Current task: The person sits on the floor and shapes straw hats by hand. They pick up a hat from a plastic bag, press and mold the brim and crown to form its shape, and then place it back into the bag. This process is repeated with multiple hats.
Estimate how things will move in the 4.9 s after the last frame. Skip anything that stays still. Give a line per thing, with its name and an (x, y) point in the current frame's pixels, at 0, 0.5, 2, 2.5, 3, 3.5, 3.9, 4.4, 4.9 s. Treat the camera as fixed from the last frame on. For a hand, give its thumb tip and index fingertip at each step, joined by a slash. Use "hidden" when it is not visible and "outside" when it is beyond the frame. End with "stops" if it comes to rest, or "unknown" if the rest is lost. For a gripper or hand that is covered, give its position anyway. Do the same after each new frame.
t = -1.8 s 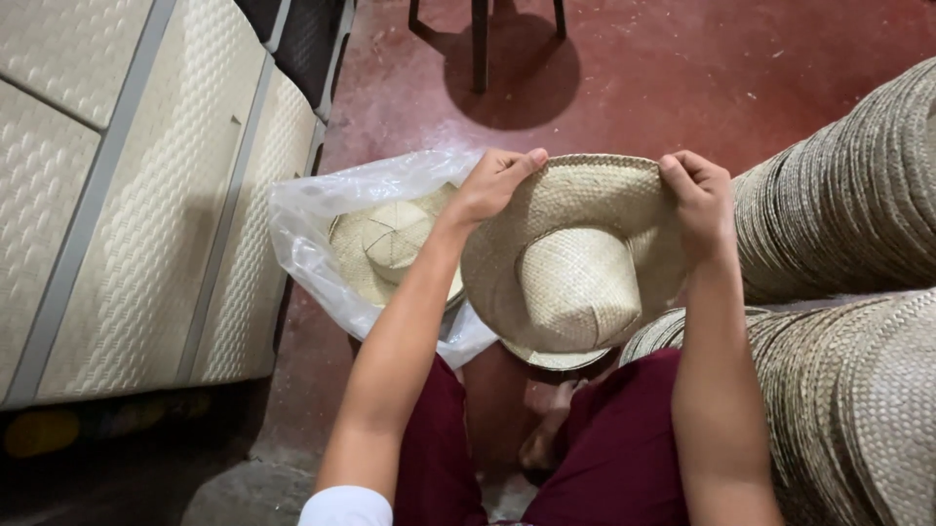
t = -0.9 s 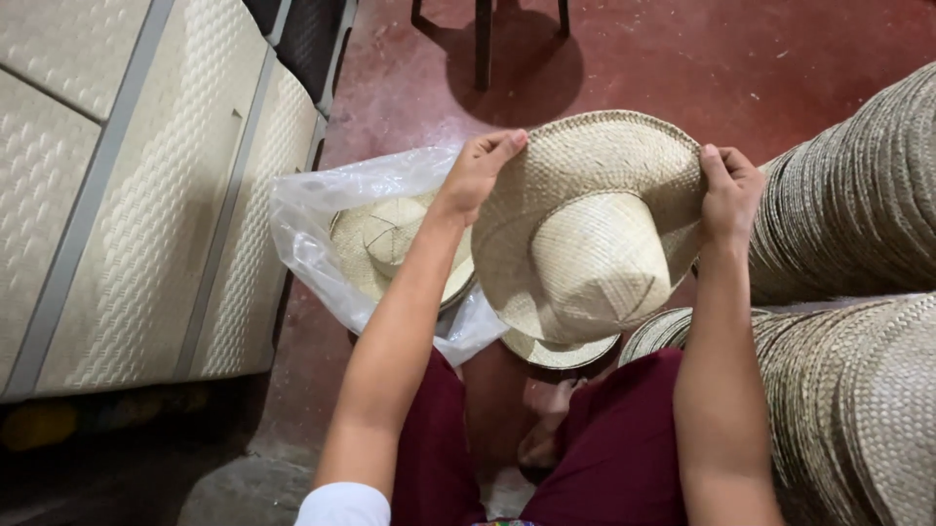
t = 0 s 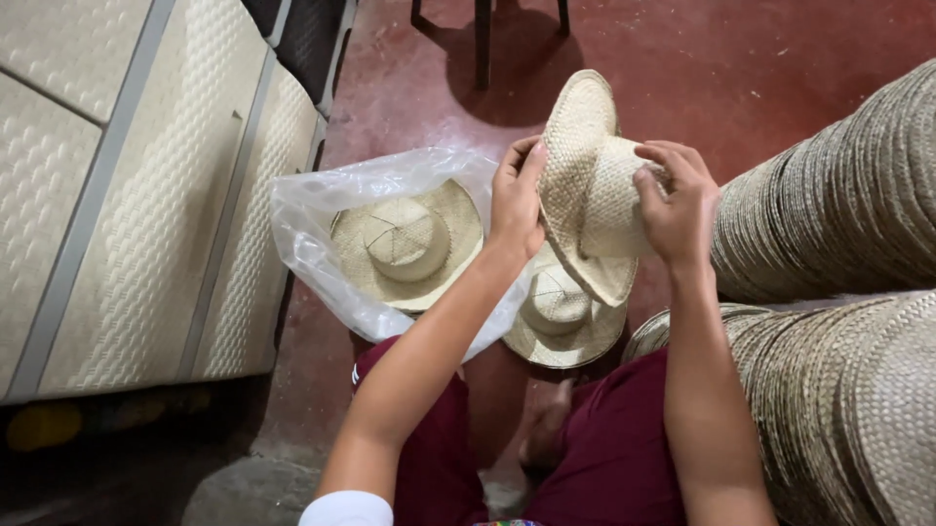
woven straw hat: (603, 190) (610, 186) (595, 146) (583, 133) (559, 132) (612, 233) (593, 229) (580, 205) (581, 210)
left hand: (541, 143)/(545, 137) (553, 147)/(558, 140) (575, 191)/(547, 155) (560, 179)/(534, 152) (628, 212)/(556, 136) (568, 180)/(561, 130) (536, 165)/(540, 157) (519, 141)/(520, 135) (506, 142)/(508, 139)
right hand: (639, 173)/(636, 151) (591, 185)/(601, 182) (588, 176)/(590, 182) (590, 179)/(593, 182) (580, 187)/(604, 136) (690, 230)/(687, 196) (666, 178)/(690, 142) (625, 182)/(655, 143) (647, 152)/(655, 154)

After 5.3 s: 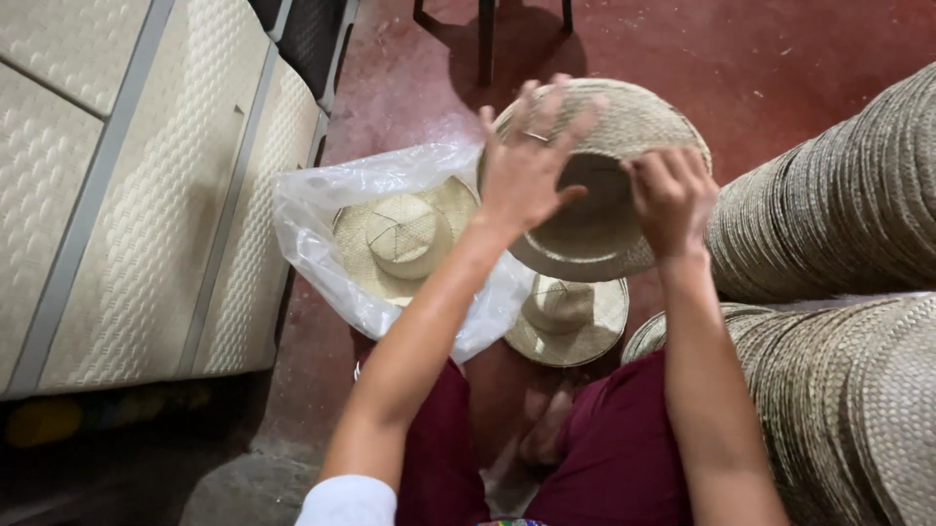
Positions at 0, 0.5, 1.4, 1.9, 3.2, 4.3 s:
woven straw hat: (592, 183) (577, 226) (563, 190) (566, 189) (565, 202) (569, 198)
left hand: (588, 193)/(596, 99) (574, 167)/(584, 148) (526, 157)/(523, 133) (533, 157)/(531, 129) (525, 157)/(533, 134) (533, 163)/(533, 128)
right hand: (623, 155)/(640, 171) (598, 164)/(617, 171) (562, 247)/(552, 222) (563, 224)/(572, 227) (568, 269)/(573, 255) (657, 179)/(665, 178)

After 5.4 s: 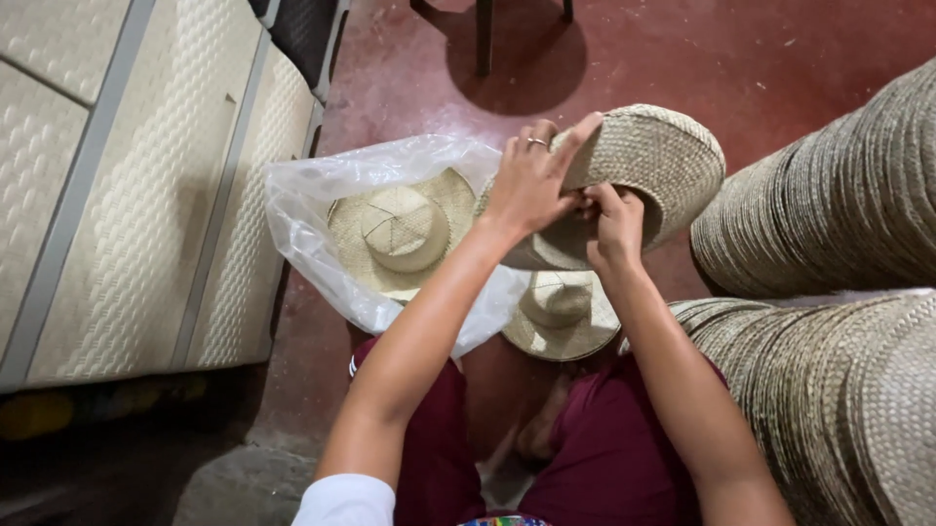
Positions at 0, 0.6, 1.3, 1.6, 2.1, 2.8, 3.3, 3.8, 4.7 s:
woven straw hat: (600, 190) (574, 195) (574, 203) (569, 194) (552, 152) (578, 134) (555, 142) (561, 143) (574, 149)
left hand: (580, 199)/(591, 124) (552, 197)/(564, 107) (545, 203)/(572, 118) (540, 193)/(541, 100) (505, 110)/(472, 117) (465, 154)/(477, 84) (473, 150)/(469, 138) (479, 155)/(397, 88) (510, 157)/(503, 159)
right hand: (588, 188)/(594, 193) (702, 152)/(725, 131) (725, 141)/(722, 148) (638, 212)/(648, 168) (577, 209)/(574, 205) (598, 217)/(720, 111) (566, 225)/(643, 122) (560, 218)/(635, 125) (573, 216)/(638, 129)

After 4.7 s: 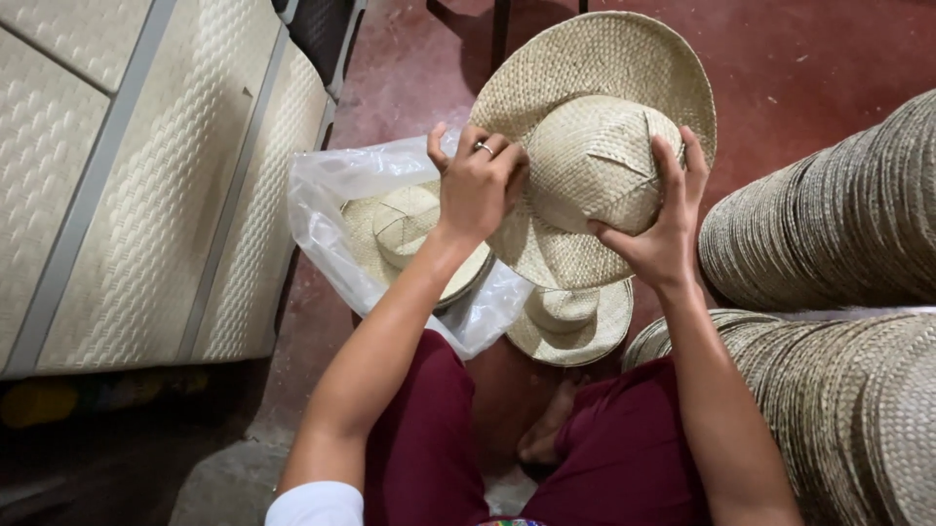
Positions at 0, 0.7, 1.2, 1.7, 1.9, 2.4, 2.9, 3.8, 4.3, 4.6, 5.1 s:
woven straw hat: (594, 155) (583, 164) (770, 119) (563, 225) (472, 244) (403, 240) (397, 225) (412, 228) stops
clear plastic bag: (407, 240) (407, 240) (407, 240) (407, 240) (402, 245) (407, 236) (422, 227) stops
left hand: (528, 161)/(520, 163) (508, 156)/(505, 157) (564, 327)/(599, 322) (397, 211)/(392, 196) (354, 175)/(358, 166) (347, 162)/(381, 130) (363, 156)/(373, 160) (449, 258)/(449, 211) (446, 262)/(453, 208) (452, 273)/(470, 231) (448, 298)/(481, 269)
right hand: (590, 222)/(661, 138) (580, 226)/(638, 144) (781, 154)/(867, 134) (630, 218)/(622, 136) (482, 252)/(468, 171) (396, 269)/(379, 197) (387, 253)/(359, 203) (460, 283)/(466, 257) (584, 256)/(586, 246) (516, 331)/(531, 318) (535, 325)/(543, 325)

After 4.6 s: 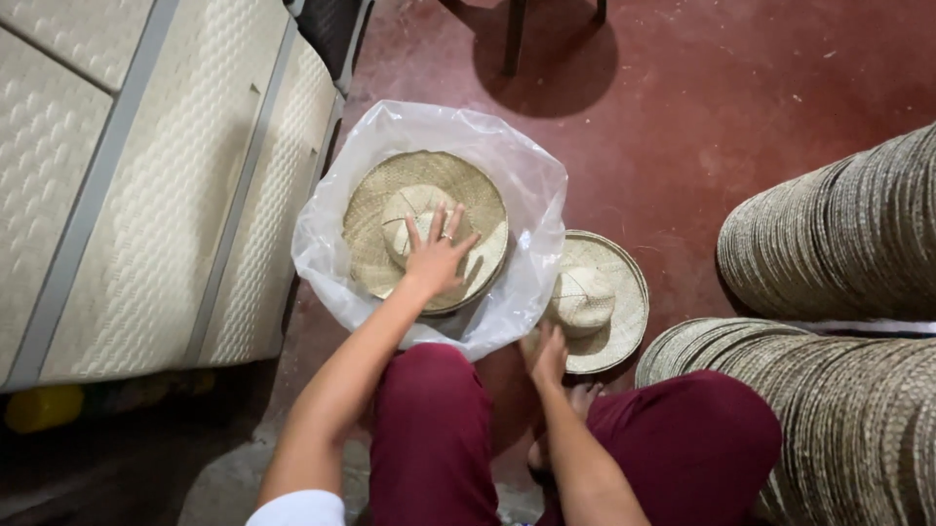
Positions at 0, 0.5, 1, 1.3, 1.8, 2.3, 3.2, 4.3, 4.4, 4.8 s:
woven straw hat: (424, 229) (424, 232) (426, 233) (421, 231) (413, 232) (414, 228) (412, 237) (407, 241) (408, 239) (404, 257)
clear plastic bag: (431, 231) (432, 233) (436, 236) (439, 234) (430, 232) (448, 228) (433, 234) (421, 238) (418, 232) (390, 230)
left hand: (462, 280)/(481, 237) (457, 306)/(491, 276) (486, 288)/(505, 279) (488, 286)/(499, 276) (418, 241)/(404, 218) (327, 208)/(321, 186) (402, 350)/(401, 355) (400, 115)/(385, 66) (398, 131)/(372, 85) (433, 164)/(433, 142)
right hand: (525, 337)/(540, 324) (544, 332)/(552, 331) (542, 267)/(553, 261) (572, 271)/(575, 261) (568, 225)/(615, 202) (405, 277)/(376, 226) (413, 308)/(387, 276) (408, 293)/(379, 243) (408, 291)/(379, 242) (421, 272)/(410, 240)

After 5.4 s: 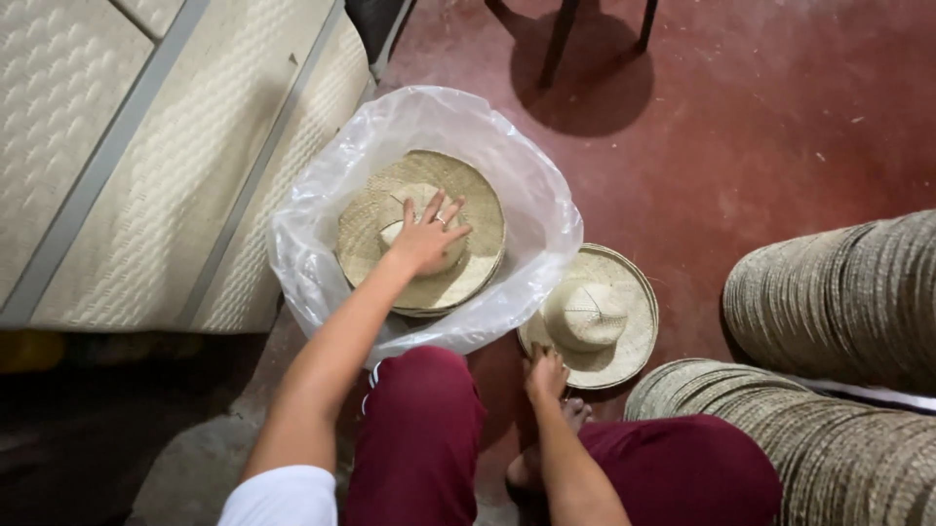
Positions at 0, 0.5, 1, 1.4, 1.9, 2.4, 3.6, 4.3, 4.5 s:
woven straw hat: (588, 316) (595, 304) (592, 297) (598, 298) (616, 287) (698, 221) (662, 326) (677, 270) (680, 264)
left hand: (444, 256)/(467, 231) (477, 250)/(497, 225) (553, 371)/(562, 369) (549, 357)/(554, 353) (554, 357)/(550, 347) (587, 333)/(582, 333) (657, 205)/(670, 222) (658, 196)/(670, 194) (672, 221)/(676, 204)
right hand: (521, 357)/(532, 341) (546, 322)/(546, 321) (543, 317)/(545, 315) (559, 316)/(560, 317) (616, 298)/(620, 297) (763, 211)/(762, 207) (737, 210)/(721, 211) (675, 218)/(689, 213) (692, 212)/(694, 214)

